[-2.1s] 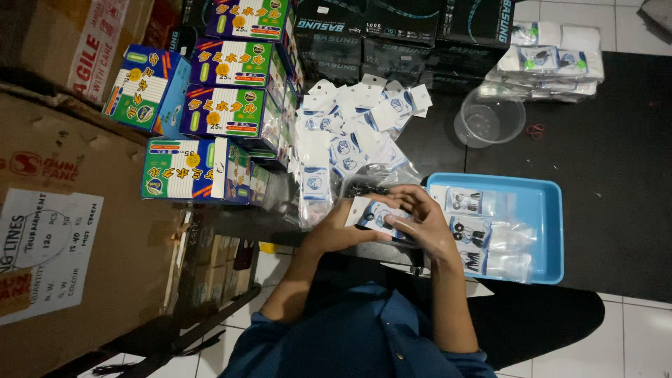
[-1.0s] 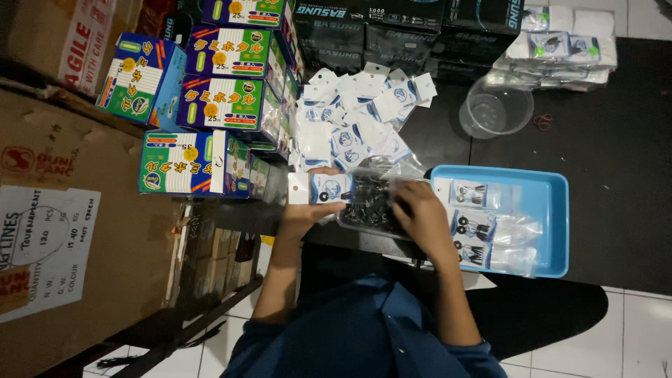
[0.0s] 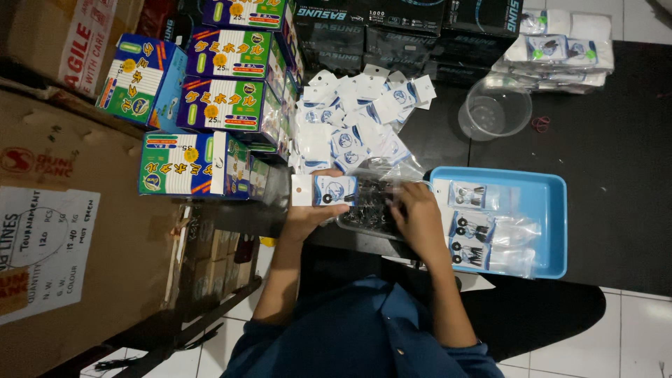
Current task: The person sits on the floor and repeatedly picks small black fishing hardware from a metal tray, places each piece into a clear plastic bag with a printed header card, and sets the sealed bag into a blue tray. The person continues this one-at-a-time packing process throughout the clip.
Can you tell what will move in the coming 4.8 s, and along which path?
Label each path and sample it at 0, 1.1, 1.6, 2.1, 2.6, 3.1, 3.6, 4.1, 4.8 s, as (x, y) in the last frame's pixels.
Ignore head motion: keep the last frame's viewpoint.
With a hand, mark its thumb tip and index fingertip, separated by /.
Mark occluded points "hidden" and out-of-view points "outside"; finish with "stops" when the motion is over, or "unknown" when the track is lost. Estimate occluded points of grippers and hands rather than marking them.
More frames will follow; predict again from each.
clear bag with blue-white header card: (335, 191) (358, 202) (377, 208) (388, 211) (392, 215) (394, 216) (397, 214) (413, 210) (489, 194)
small black fishing ring guide: hidden (416, 221) (402, 205) (401, 209) hidden hidden hidden hidden hidden
left hand: (350, 207)/(340, 169) (368, 224)/(364, 189) (389, 232)/(386, 195) (399, 221)/(399, 196) (401, 214)/(401, 206) (402, 215)/(406, 202) (417, 211)/(398, 202) (433, 211)/(423, 196) (464, 186)/(473, 176)
right hand: (391, 206)/(391, 198) (410, 224)/(415, 217) (417, 216)/(432, 206) (415, 221)/(434, 209) (420, 215)/(439, 213) (414, 220)/(434, 204) (410, 216)/(426, 202) (447, 218)/(446, 207) (517, 194)/(514, 182)

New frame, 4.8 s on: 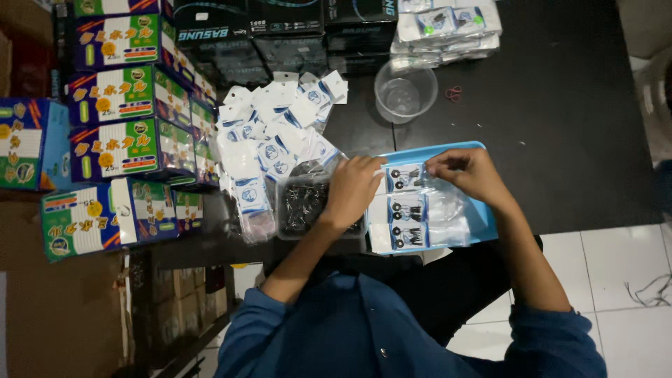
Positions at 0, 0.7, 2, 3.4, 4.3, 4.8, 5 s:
clear bag with blue-white header card: (250, 196) (250, 196) (242, 202) (293, 196) (293, 210) (286, 205) (289, 206)
left hand: (382, 176)/(388, 164) (335, 185)/(337, 178) (223, 208)/(226, 210) (288, 218)/(274, 197) (298, 236)/(286, 196) (295, 232)/(287, 188) (297, 234)/(292, 189)
right hand: (430, 172)/(424, 161) (408, 196)/(404, 183) (292, 246)/(287, 231) (312, 217)/(312, 215) (331, 216)/(333, 220) (310, 254)/(305, 214) (311, 255)/(302, 215)

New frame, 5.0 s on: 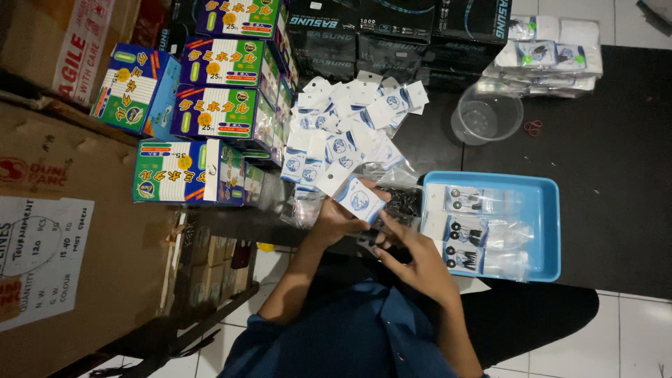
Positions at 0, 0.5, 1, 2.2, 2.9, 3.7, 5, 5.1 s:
clear bag with blue-white header card: (360, 201) (372, 204) (333, 183) (335, 187) (344, 195) (356, 205) (380, 215) (380, 215)
small black fishing ring guide: hidden hidden hidden (402, 222) (402, 225) (392, 217) (376, 219) (376, 220)
left hand: (372, 229)/(373, 185) (389, 236)/(391, 198) (331, 188)/(333, 167) (343, 197)/(342, 171) (362, 216)/(353, 179) (377, 233)/(368, 190) (400, 239)/(395, 203) (405, 236)/(395, 201)
right hand: (380, 253)/(382, 211) (380, 241)/(383, 213) (391, 214)/(390, 204) (405, 219)/(412, 203) (402, 223)/(408, 219) (401, 226)/(417, 204) (392, 226)/(405, 204) (390, 227)/(402, 203)

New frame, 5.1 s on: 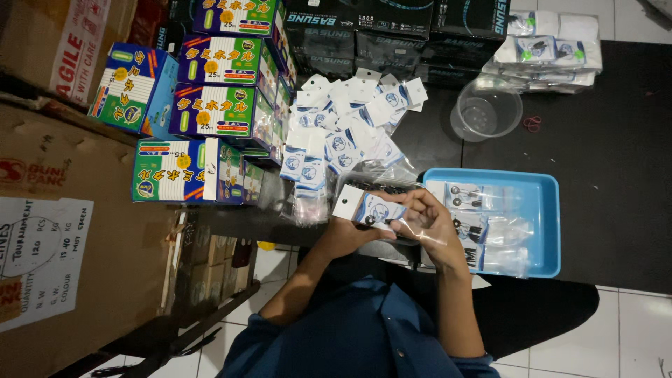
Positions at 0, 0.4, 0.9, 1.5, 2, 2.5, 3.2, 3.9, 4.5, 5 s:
clear bag with blue-white header card: (380, 212) (382, 213) (331, 190) (333, 189) (338, 190) (342, 192) (351, 199) (377, 208) (387, 213) (390, 215)
small black fishing ring guide: (376, 217) (374, 220) (326, 197) (326, 194) (332, 196) (334, 198) (344, 205) (367, 214) (375, 219) hidden
left hand: (405, 234)/(395, 199) (405, 233)/(398, 200) (350, 208)/(335, 174) (345, 205)/(336, 172) (352, 208)/(342, 173) (356, 208)/(342, 172) (371, 219)/(357, 184) (397, 230)/(388, 194) (407, 224)/(409, 206) (389, 200)/(384, 204)
right hand: (390, 224)/(403, 200) (394, 223)/(403, 201) (396, 205)/(400, 193) (383, 209)/(383, 203) (405, 211)/(408, 203) (420, 208)/(430, 186) (412, 220)/(415, 208) (414, 217)/(450, 201) (402, 211)/(430, 203) (403, 224)/(415, 208)

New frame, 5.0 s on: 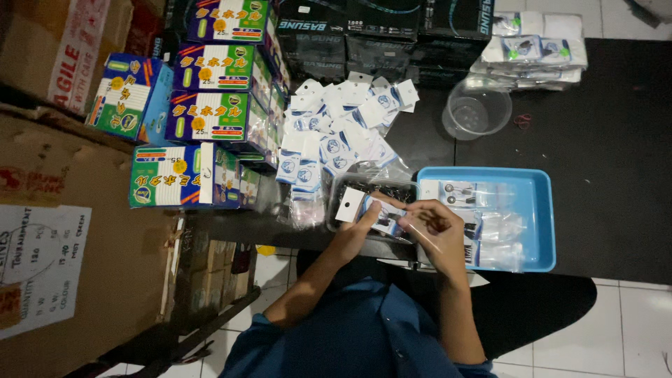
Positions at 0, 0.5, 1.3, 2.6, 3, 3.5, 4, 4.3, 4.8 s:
clear bag with blue-white header card: (383, 215) (411, 200) (461, 191) (456, 194) stops
clear bag with blue-white header card: (288, 166) (288, 166) (288, 166) (286, 165) (275, 180) (360, 193) (379, 193) stops
small black fishing ring guide: (386, 214) (407, 191) (458, 185) stops
left hand: (381, 200)/(378, 206) (424, 196)/(415, 180) (439, 184)/(447, 176) (291, 176)/(276, 163) (272, 176)/(269, 172) (354, 206)/(352, 198) (373, 211)/(372, 195) (369, 205)/(367, 195) (365, 197)/(365, 182)
right hand: (396, 224)/(407, 207) (503, 206)/(451, 189) (488, 190)/(487, 180) (373, 238)/(370, 230) (363, 234)/(361, 225) (362, 206)/(366, 187) (376, 213)/(381, 198) (384, 211)/(404, 189) (383, 211)/(396, 194)

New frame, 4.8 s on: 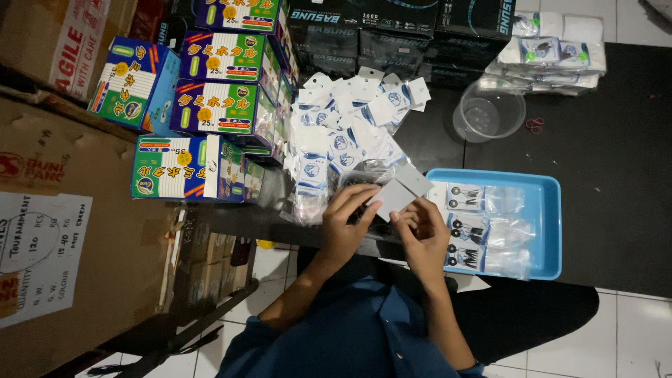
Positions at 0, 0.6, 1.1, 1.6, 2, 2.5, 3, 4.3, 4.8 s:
clear bag with blue-white header card: (394, 198) (390, 197) (382, 209) (304, 196) (266, 189) (263, 180) (263, 183) (283, 204) (283, 204)
clear bag with blue-white header card: (312, 170) (312, 170) (312, 170) (312, 170) (312, 170) (312, 170) (317, 166) (361, 192) (348, 189)
left hand: (380, 199)/(380, 184) (390, 217)/(385, 194) (377, 208)/(386, 210) (304, 191)/(303, 190) (263, 188)/(255, 171) (291, 189)/(291, 178) (291, 192)/(290, 181) (349, 185)/(364, 171) (340, 184)/(354, 171)
right hand: (395, 213)/(409, 197) (386, 213)/(394, 199) (392, 210)/(400, 188) (361, 202)/(358, 199) (311, 196)/(309, 185) (297, 178)/(309, 151) (312, 173)/(318, 158) (391, 223)/(391, 219) (387, 226)/(384, 220)

